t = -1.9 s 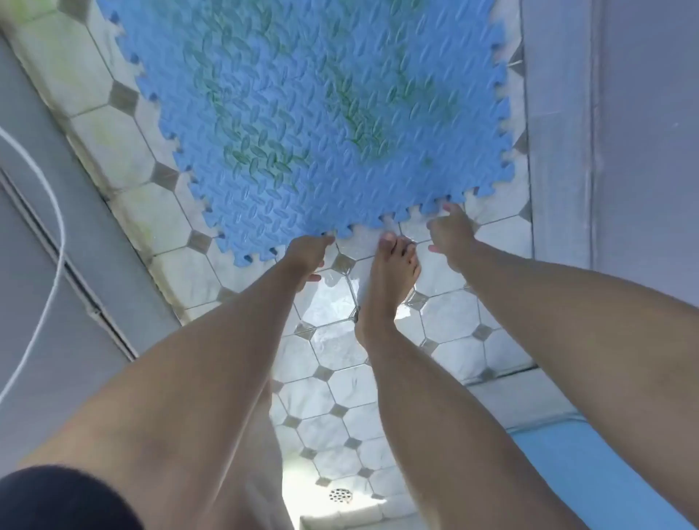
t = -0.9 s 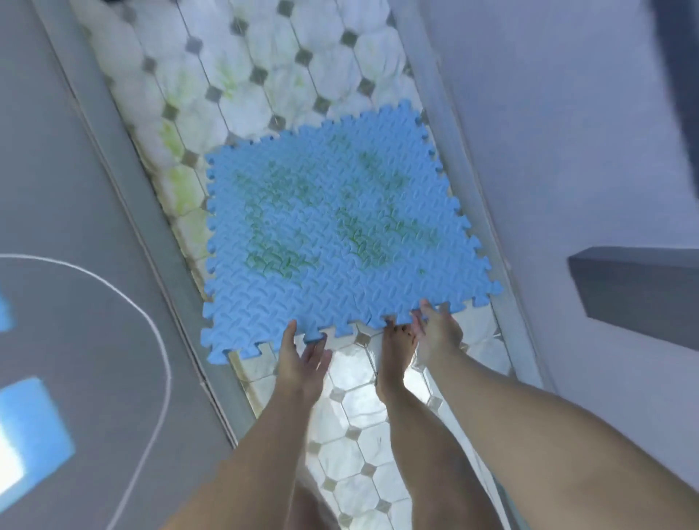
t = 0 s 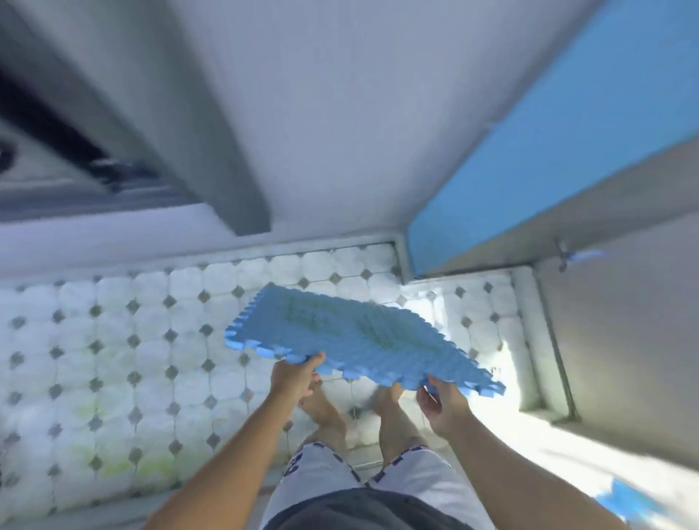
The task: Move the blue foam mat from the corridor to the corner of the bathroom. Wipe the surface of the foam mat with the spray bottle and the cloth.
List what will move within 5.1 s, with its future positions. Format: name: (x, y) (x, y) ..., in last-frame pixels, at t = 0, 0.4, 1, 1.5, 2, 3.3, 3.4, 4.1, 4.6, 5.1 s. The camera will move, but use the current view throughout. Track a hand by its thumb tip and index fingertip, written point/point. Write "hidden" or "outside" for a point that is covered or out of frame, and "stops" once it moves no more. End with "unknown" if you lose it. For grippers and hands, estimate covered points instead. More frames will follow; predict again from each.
blue foam mat: (355, 333) (420, 365) (455, 359) (495, 335) (504, 341) (463, 342) stops
pink spray bottle: hidden outside outside outside outside outside outside outside (487, 314) (427, 309)
dark grey cloth: hidden outside outside outside outside outside outside outside (584, 397) (508, 393)
left hand: (325, 355)/(318, 364) (457, 364)/(453, 364) (533, 332)/(514, 327) (557, 320)/(540, 315) (576, 317)/(554, 313) outside outside outside (572, 350)/(566, 342) (472, 343)/(467, 333)
right hand: (425, 378)/(426, 379) (534, 444)/(529, 442) (577, 432)/(570, 438) (586, 408)/(572, 410) (594, 414)/(580, 413) outside outside outside (610, 404)/(605, 400) (518, 394)/(517, 392)

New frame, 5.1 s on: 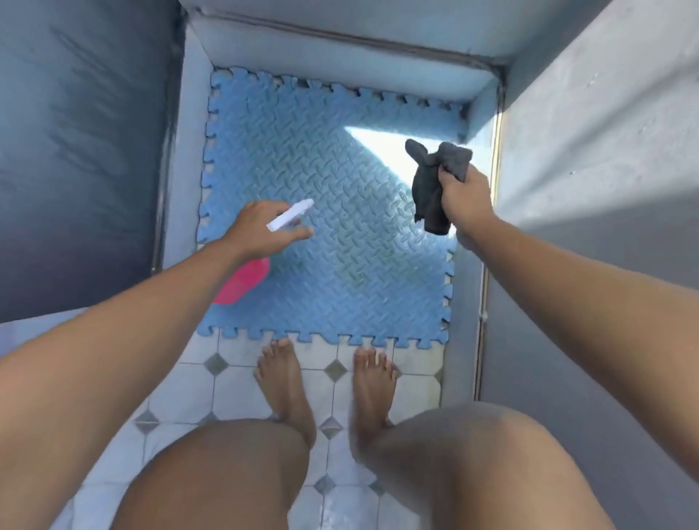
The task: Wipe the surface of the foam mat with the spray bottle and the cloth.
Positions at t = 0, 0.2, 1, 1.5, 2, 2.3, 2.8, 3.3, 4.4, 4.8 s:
pink spray bottle: (245, 271) (248, 281) (238, 272) (253, 270) (265, 265) (263, 260) (262, 262) (266, 263) (212, 313) (216, 335)
dark grey cloth: (434, 184) (431, 207) (417, 167) (428, 177) (429, 189) (404, 237) (382, 193) (417, 272) (380, 204) (325, 197)
left hand: (315, 230)/(297, 227) (318, 250)/(294, 253) (324, 259)/(293, 257) (340, 259)/(306, 250) (356, 256)/(325, 253) (350, 239)/(323, 235) (338, 227)/(321, 230) (351, 236)/(315, 233) (279, 255)/(248, 270) (248, 264)/(224, 285)
right hand: (442, 173)/(438, 171) (442, 197)/(436, 193) (426, 163)/(420, 160) (440, 179)/(438, 167) (430, 198)/(432, 185) (393, 262)/(388, 249) (385, 214)/(380, 200) (410, 283)/(416, 276) (361, 212)/(364, 207) (311, 202)/(314, 200)

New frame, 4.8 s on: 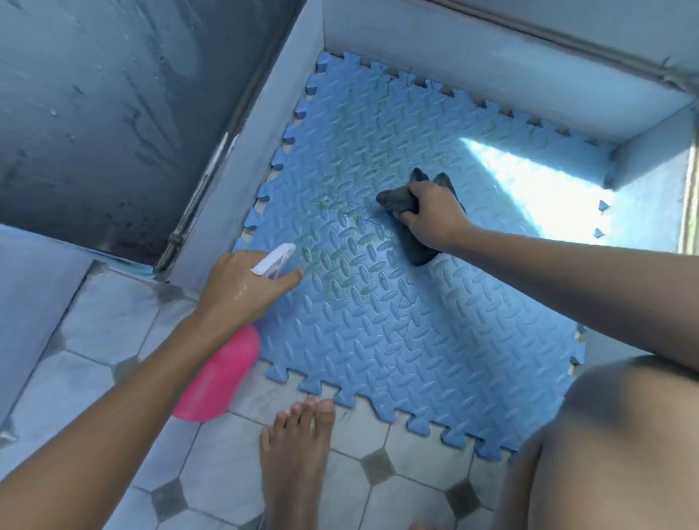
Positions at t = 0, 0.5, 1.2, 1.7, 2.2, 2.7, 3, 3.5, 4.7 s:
pink spray bottle: (222, 361) (212, 364) (201, 374) (208, 368) (252, 294) (278, 221) (280, 216) (288, 215) (279, 204)
dark grey cloth: (417, 213) (349, 323) (297, 313) (306, 247) (443, 171) (446, 174) (446, 173) (447, 174) (421, 175)
left hand: (301, 266)/(260, 286) (268, 277)/(251, 285) (252, 261)/(244, 297) (262, 256)/(254, 289) (317, 184)/(289, 212) (351, 118)/(317, 146) (351, 118)/(316, 142) (378, 138)/(333, 156) (326, 83)/(302, 124)
right hand: (402, 211)/(408, 208) (367, 361)/(350, 345) (303, 334)/(295, 331) (310, 269)/(302, 264) (433, 182)/(438, 165) (430, 193)/(438, 177) (430, 193)/(439, 177) (430, 194)/(440, 179) (402, 202)/(403, 180)

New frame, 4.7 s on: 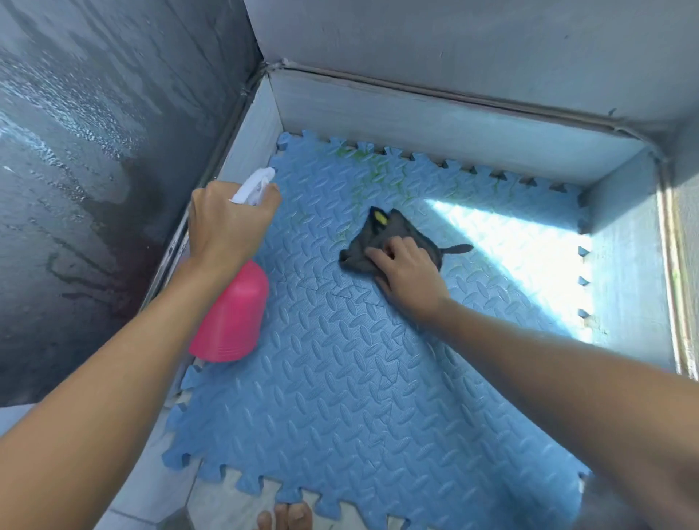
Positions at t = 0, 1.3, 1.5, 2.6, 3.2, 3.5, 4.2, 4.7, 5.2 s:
pink spray bottle: (232, 304) (216, 309) (217, 312) (331, 319) (365, 309) (366, 313) (325, 331) (317, 326) (325, 328)
dark grey cloth: (388, 243) (321, 239) (383, 156) (548, 263) (550, 262) (550, 263) (549, 189) (501, 175) (416, 288)
left hand: (269, 179)/(250, 220) (221, 189)/(200, 230) (222, 190)/(202, 229) (438, 258)/(392, 266) (465, 219)/(418, 238) (472, 232)/(427, 245) (398, 233)/(361, 245) (376, 222)/(348, 224) (405, 231)/(363, 246)
right hand: (372, 272)/(370, 249) (325, 245)/(309, 239) (378, 162)/(385, 152) (544, 283)/(560, 254) (554, 274)/(558, 264) (553, 274)/(558, 261) (523, 191)/(535, 188) (498, 177)/(499, 169) (413, 306)/(402, 288)

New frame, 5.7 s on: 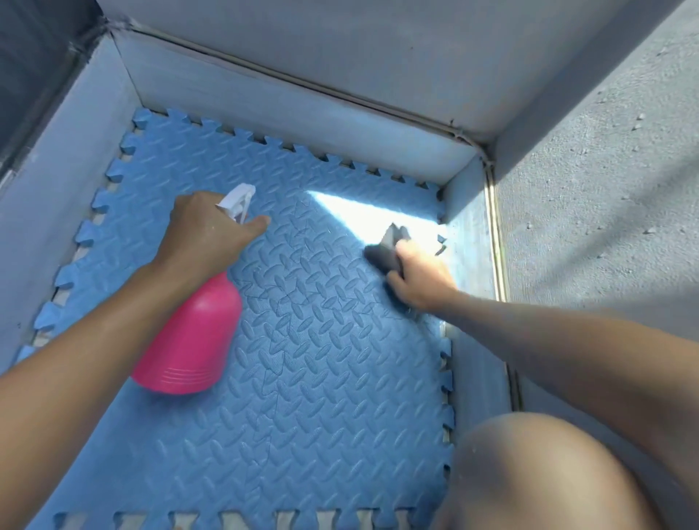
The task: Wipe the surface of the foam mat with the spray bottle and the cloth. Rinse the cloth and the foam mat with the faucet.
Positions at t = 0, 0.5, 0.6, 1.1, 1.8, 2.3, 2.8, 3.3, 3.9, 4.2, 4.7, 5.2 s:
pink spray bottle: (193, 328) (199, 337) (203, 341) (129, 357) (77, 361) (68, 382) outside outside outside stops
dark grey cloth: (393, 257) (420, 207) (419, 196) (233, 283) (168, 234) (244, 175) (70, 317) (66, 334) (2, 226) hidden hidden hidden
left hand: (271, 213)/(234, 233) (281, 219)/(239, 239) (294, 229)/(244, 244) (174, 208)/(139, 231) (54, 215)/(31, 235) outside outside/(131, 527) outside unknown
right hand: (393, 271)/(400, 260) (420, 213)/(432, 212) (424, 193)/(434, 194) (237, 308)/(223, 286) (167, 261)/(156, 241) (250, 189)/(254, 169) (53, 360)/(59, 328) (59, 377)/(50, 346) (16, 222)/outside unknown

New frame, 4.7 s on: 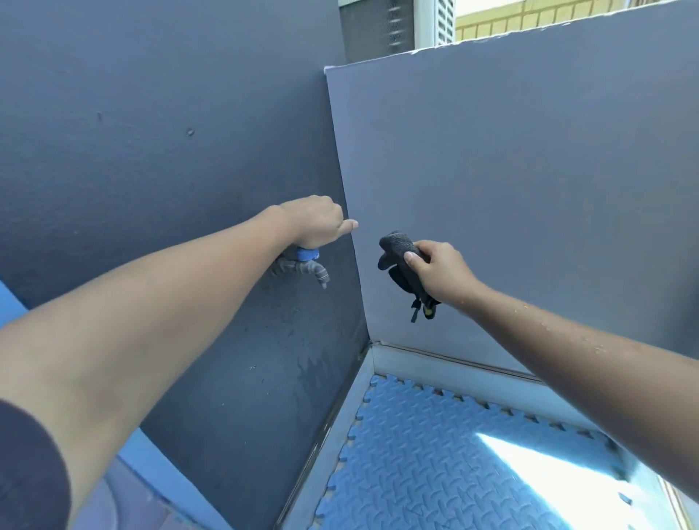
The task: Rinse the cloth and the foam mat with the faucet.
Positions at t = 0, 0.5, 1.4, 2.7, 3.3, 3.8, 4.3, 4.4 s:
dark grey cloth: (406, 270) (406, 278) (395, 277) (513, 439) (375, 402) (529, 428) outside outside
left hand: (354, 217)/(317, 228) (357, 215)/(317, 225) (355, 213)/(319, 227) (357, 479)/(360, 460) stops
right hand: (411, 253)/(407, 262) (409, 260)/(403, 267) (397, 261)/(396, 274) (521, 454)/(518, 445) (367, 414)/(368, 409) (532, 439)/(532, 427) outside outside

